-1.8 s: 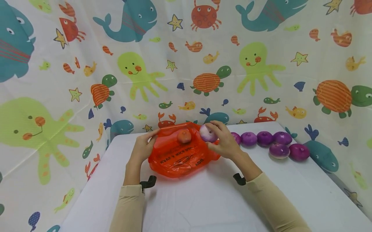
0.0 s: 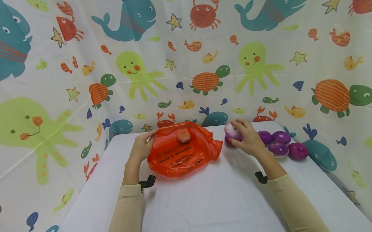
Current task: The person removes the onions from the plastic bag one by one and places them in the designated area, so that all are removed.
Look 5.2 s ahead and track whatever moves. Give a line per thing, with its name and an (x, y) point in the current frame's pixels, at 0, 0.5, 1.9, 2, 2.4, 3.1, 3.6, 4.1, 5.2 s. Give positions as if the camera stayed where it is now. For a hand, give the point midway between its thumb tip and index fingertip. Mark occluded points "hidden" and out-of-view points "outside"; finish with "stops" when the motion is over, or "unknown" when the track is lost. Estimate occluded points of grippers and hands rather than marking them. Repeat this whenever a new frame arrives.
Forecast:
pale purple onion: (233, 131) (238, 131) (252, 142) (253, 143) (255, 146) (255, 149) (256, 150) (259, 151) hidden
right hand: (228, 131) (233, 132) (246, 143) (247, 144) (248, 147) (248, 150) (250, 151) (250, 149) (227, 135)

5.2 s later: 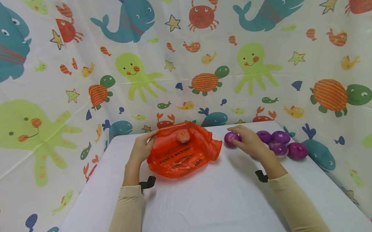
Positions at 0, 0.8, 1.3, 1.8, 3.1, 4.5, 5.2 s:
right hand: (226, 135) (204, 140) (190, 146) (179, 148) (177, 143) (178, 141) (176, 144)

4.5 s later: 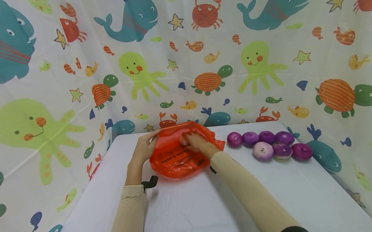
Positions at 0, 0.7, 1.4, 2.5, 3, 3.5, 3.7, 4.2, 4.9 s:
cream-white onion: (185, 139) (186, 142) (188, 143) (202, 139) (214, 134) (223, 133) (227, 134) (233, 137) (240, 145)
right hand: (180, 141) (179, 144) (179, 145) (194, 141) (207, 135) (217, 134) (221, 135) (228, 139) (234, 147)

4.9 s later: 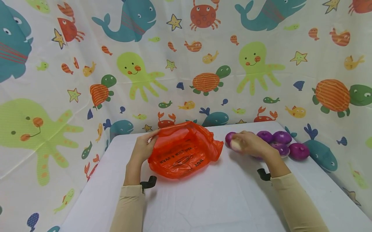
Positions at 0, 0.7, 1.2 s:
cream-white onion: (238, 144) (240, 150) (239, 153)
right hand: (232, 146) (235, 153) (234, 156)

